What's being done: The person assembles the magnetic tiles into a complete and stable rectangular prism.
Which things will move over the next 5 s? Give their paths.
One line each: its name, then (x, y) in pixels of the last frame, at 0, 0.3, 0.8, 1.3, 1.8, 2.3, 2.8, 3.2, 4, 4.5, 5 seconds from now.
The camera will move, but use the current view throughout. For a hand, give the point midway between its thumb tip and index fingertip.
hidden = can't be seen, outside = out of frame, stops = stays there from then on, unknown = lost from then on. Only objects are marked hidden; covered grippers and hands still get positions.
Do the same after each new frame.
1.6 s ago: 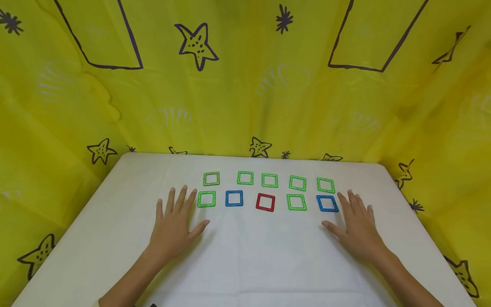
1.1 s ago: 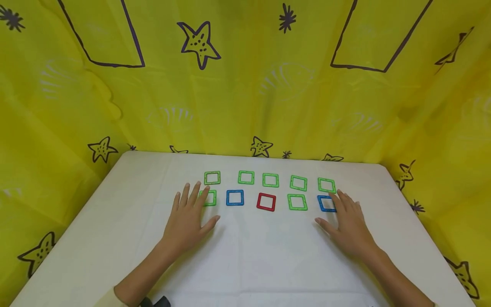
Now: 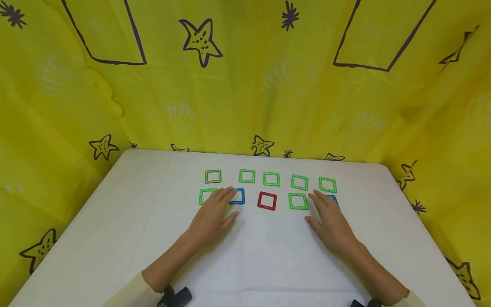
green square magnetic tile: (298, 201) (298, 201) (298, 201) (298, 201) (297, 202) (292, 204) (291, 206) (289, 207) (286, 205) stops
left hand: (241, 202) (248, 202) (260, 202) (267, 201) (269, 199) (271, 199) (271, 200) (270, 202) (270, 203) (270, 204) (266, 200)
right hand: (312, 206) (309, 205) (304, 205) (301, 204) (297, 205) (291, 205) (289, 205) stops

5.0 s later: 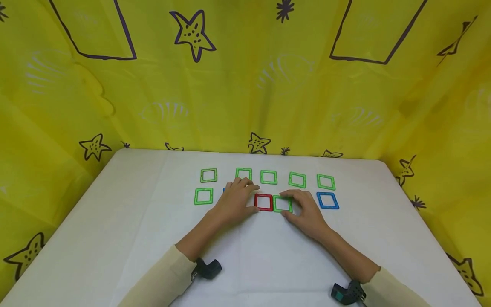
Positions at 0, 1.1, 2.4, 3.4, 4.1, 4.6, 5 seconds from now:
blue square magnetic tile: (227, 193) (232, 196) (240, 190) (247, 193) (250, 196) stops
left hand: (263, 199) (236, 198) (245, 194) (251, 196) (254, 198) stops

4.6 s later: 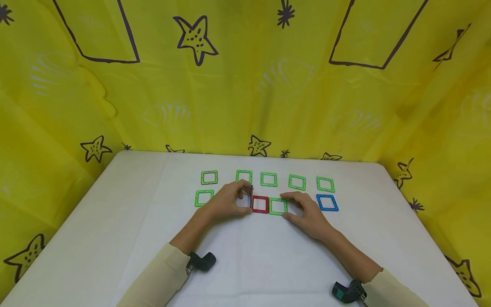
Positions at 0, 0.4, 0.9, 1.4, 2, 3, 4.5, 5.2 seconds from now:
blue square magnetic tile: (327, 203) (327, 203) (327, 203) (327, 203) (326, 203) (312, 202) (296, 195) (284, 198)
right hand: (285, 206) (286, 206) (288, 203) (313, 195) (322, 202) (317, 203) (307, 196) (295, 199)

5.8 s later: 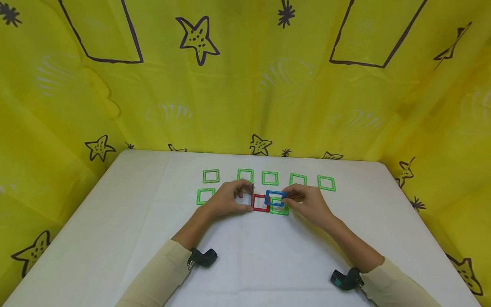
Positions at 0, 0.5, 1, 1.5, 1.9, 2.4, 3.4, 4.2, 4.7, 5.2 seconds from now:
blue square magnetic tile: (275, 199) (269, 201) (264, 202) (263, 203) stops
right hand: (287, 199) (280, 201) (275, 202) (272, 204) (272, 205) (272, 206) (272, 212) (287, 207) (302, 194) (316, 185)

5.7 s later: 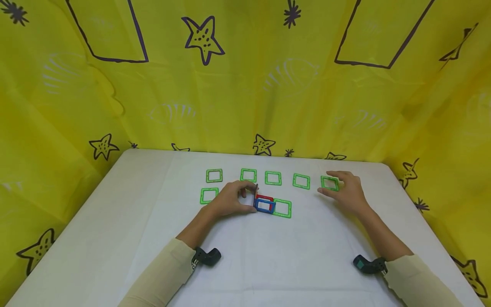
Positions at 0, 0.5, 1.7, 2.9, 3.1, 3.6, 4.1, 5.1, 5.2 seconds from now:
green square magnetic tile: (330, 183) (330, 183) (331, 183) (324, 187) (320, 189) (312, 194) (307, 197) (294, 206) (292, 207)
right hand: (328, 182) (335, 181) (337, 183) (337, 187) (333, 189) (325, 195) (319, 198) (305, 208) (304, 209)

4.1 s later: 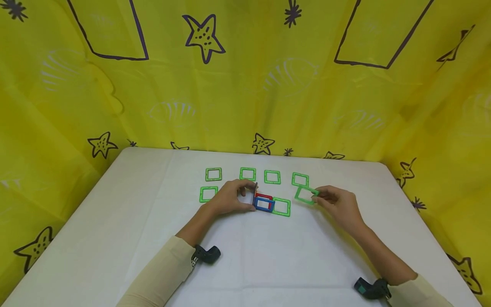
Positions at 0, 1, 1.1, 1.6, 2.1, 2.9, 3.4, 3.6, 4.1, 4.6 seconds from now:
green square magnetic tile: (282, 207) (282, 207) (282, 207) (282, 207) (282, 207) (282, 206) (281, 213) (278, 216) (266, 221) (265, 223)
blue square magnetic tile: (264, 205) (264, 205) (264, 205) (264, 205) (264, 205) (264, 205) (263, 204) (261, 203) (255, 200) (254, 200)
green square magnetic tile: (306, 195) (293, 205) (291, 206) (286, 207) (284, 208) (283, 209) (281, 216) (275, 218) (259, 220) (256, 220)
right hand: (318, 197) (304, 207) (303, 208) (297, 209) (295, 209) (292, 216) (287, 226) (282, 230) (268, 237) (276, 218)

